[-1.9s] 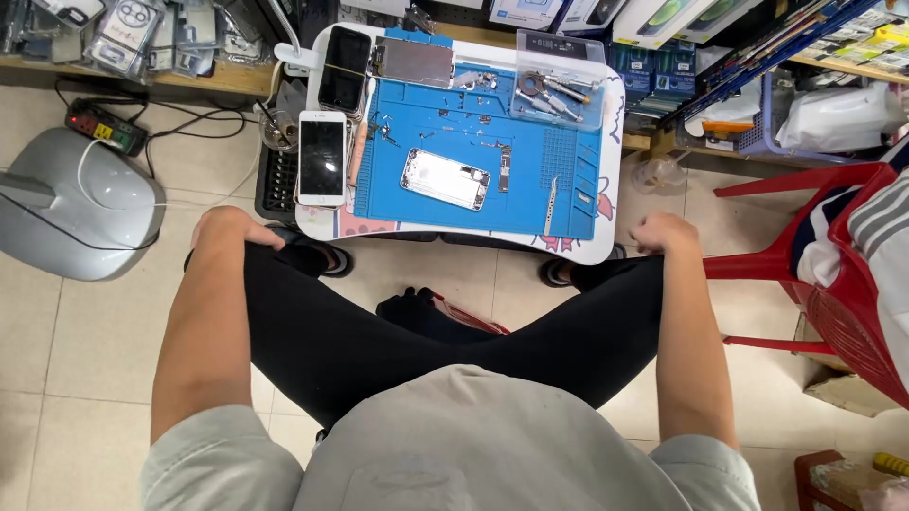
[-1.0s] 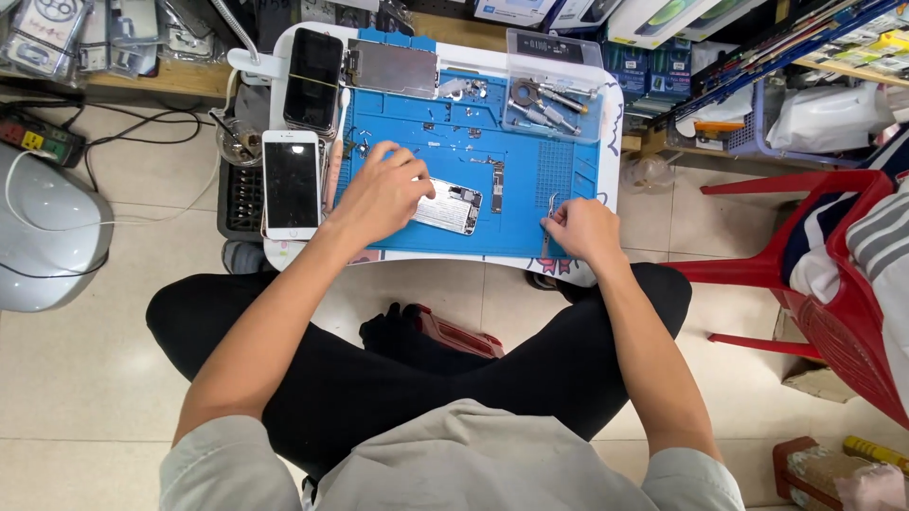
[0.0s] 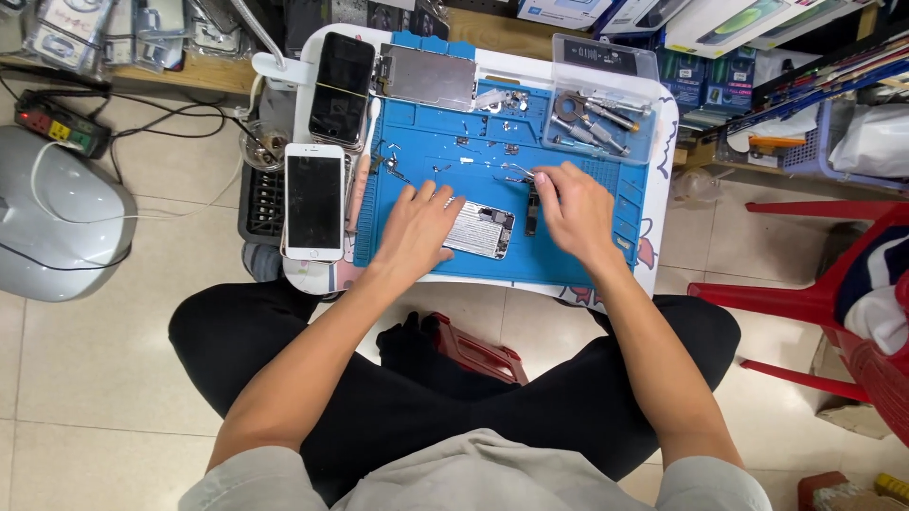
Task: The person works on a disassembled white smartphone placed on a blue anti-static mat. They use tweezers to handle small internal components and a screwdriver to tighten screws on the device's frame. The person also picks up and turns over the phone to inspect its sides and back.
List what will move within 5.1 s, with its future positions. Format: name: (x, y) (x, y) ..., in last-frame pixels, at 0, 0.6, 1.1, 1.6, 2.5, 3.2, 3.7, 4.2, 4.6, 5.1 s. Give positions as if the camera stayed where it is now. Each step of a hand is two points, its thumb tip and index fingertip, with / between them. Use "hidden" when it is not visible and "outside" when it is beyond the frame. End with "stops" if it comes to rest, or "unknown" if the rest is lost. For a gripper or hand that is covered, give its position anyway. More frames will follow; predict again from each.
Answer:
white disassembled phone housing: (470, 227) (469, 218) (470, 217) (474, 220) (472, 218) (474, 221) (472, 205) stops
curved metal tweezers: (531, 175) (517, 186) (517, 182) (512, 194) (512, 210) (510, 234) (500, 222) (488, 227) stops
left hand: (448, 255)/(460, 203) (455, 241)/(463, 203) (466, 226)/(466, 195) (488, 196)/(489, 181) (448, 242)/(469, 201) (442, 241)/(469, 196) (442, 230)/(461, 185) (440, 219)/(464, 186) (433, 207)/(462, 185) (432, 208)/(460, 189)
right hand: (542, 175)/(534, 175) (523, 187)/(526, 185) (525, 182)/(526, 182) (520, 193)/(511, 197) (531, 212)/(521, 209) (539, 230)/(520, 231) (505, 221)/(507, 222) (495, 229)/(499, 234) (490, 226)/(502, 233) (494, 226)/(496, 226)

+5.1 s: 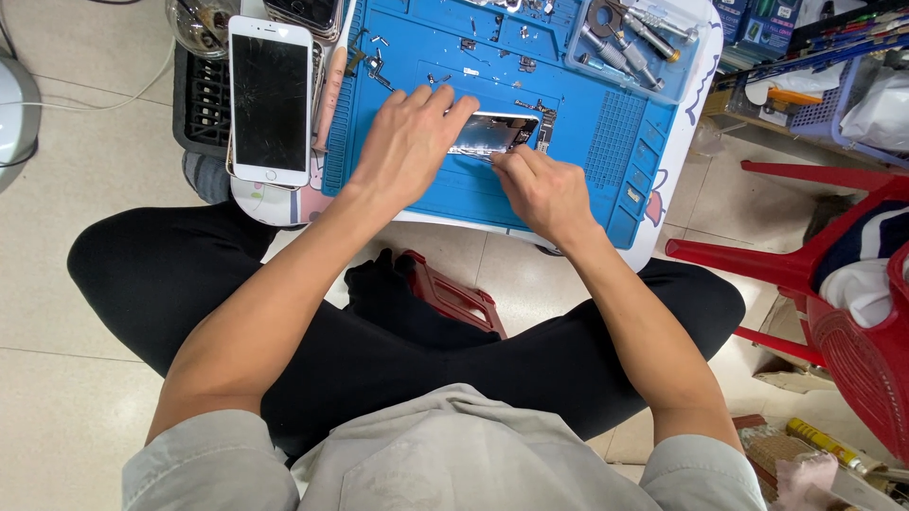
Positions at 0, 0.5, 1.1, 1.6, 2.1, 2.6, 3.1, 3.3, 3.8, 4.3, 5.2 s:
curved metal tweezers: (491, 162) (487, 159) (490, 152) (488, 153) (504, 165) (579, 164) (517, 184) (513, 184) (542, 12) (489, 5) (484, 8)
left hand: (423, 130)/(462, 109) (431, 144)/(460, 122) (426, 123)/(452, 126) (421, 127)/(451, 128) (423, 130)/(453, 124) (423, 130)/(453, 124) (431, 129)/(455, 124) (450, 124)/(460, 121) (440, 125)/(459, 121) stops
right hand: (498, 161)/(501, 162) (496, 164)/(493, 164) (499, 159)/(497, 155) (497, 158)/(494, 156) (506, 163)/(503, 163) (587, 236)/(569, 153) (498, 182)/(492, 170) (503, 183)/(496, 172) (508, 11)/(496, 24) (472, 4)/outside (466, 8)/(454, 0)

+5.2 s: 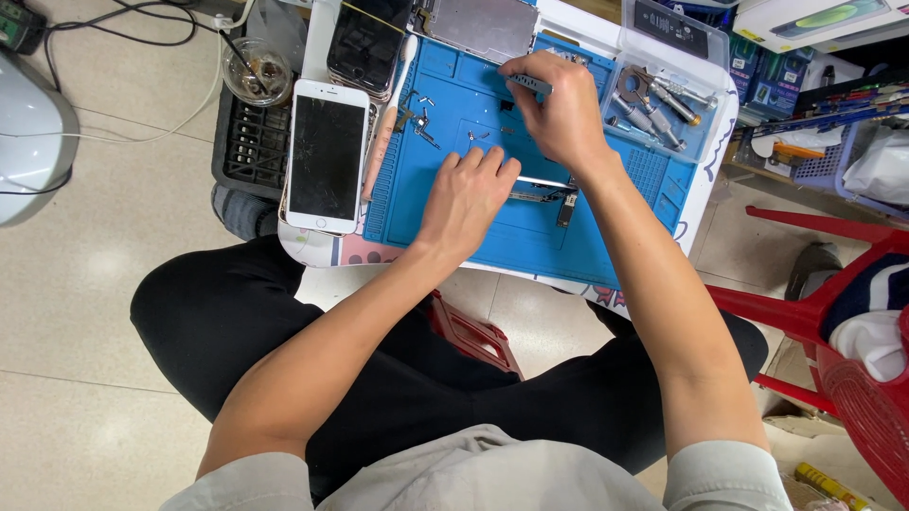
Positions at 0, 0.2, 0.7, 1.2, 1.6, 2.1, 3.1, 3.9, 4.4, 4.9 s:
curved metal tweezers: (530, 82) (529, 82) (532, 82) (530, 82) (528, 86) (529, 89) (639, 231) (549, 217) stops
right hand: (513, 81)/(503, 75) (511, 82)/(503, 73) (515, 81)/(504, 74) (512, 81)/(503, 74) (508, 84)/(500, 77) (506, 86)/(502, 81) (601, 222)/(601, 215) (528, 210)/(524, 204) stops

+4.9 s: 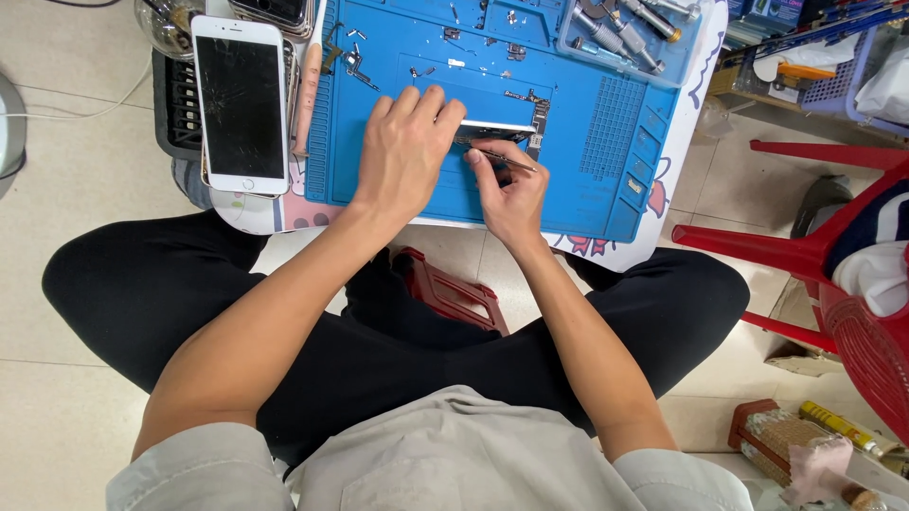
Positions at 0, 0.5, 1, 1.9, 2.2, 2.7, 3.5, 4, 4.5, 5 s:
curved metal tweezers: (497, 158) (500, 161) (499, 161) (642, 166) (627, 183) (619, 182) (607, 174) stops
silver precision screwdriver: (633, 41) (633, 41) (633, 41) (633, 41) (633, 41) (633, 41) (633, 41) (695, 34) (503, 157) (500, 132)
left hand: (420, 121)/(445, 122) (419, 121)/(443, 123) (418, 123)/(444, 122) (415, 124)/(447, 115) (418, 117)/(450, 111) (425, 117)/(452, 111) (436, 121)/(459, 101) (425, 118)/(457, 105) (438, 123)/(454, 114) (430, 120)/(448, 117)
right hand: (475, 151)/(472, 147) (476, 151)/(472, 147) (474, 152)/(470, 148) (622, 176)/(662, 130) (625, 186)/(638, 156) (612, 189)/(614, 172) (650, 52)/(653, 42) (680, 30)/(678, 27) (498, 153)/(498, 156) (490, 128)/(490, 132)

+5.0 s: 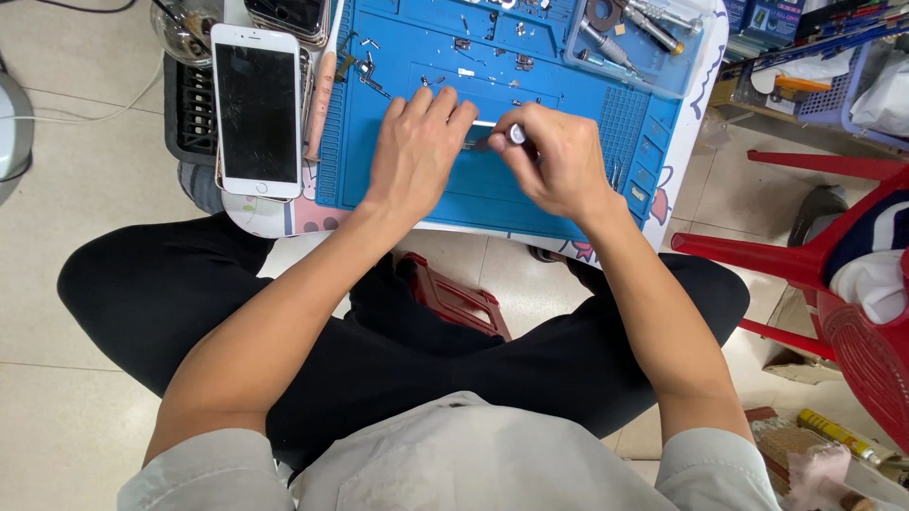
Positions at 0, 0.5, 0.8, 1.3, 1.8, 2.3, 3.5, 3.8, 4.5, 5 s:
silver precision screwdriver: (508, 138) (492, 129) (493, 126) stops
right hand: (500, 133)/(500, 138) (482, 123)/(490, 131) stops

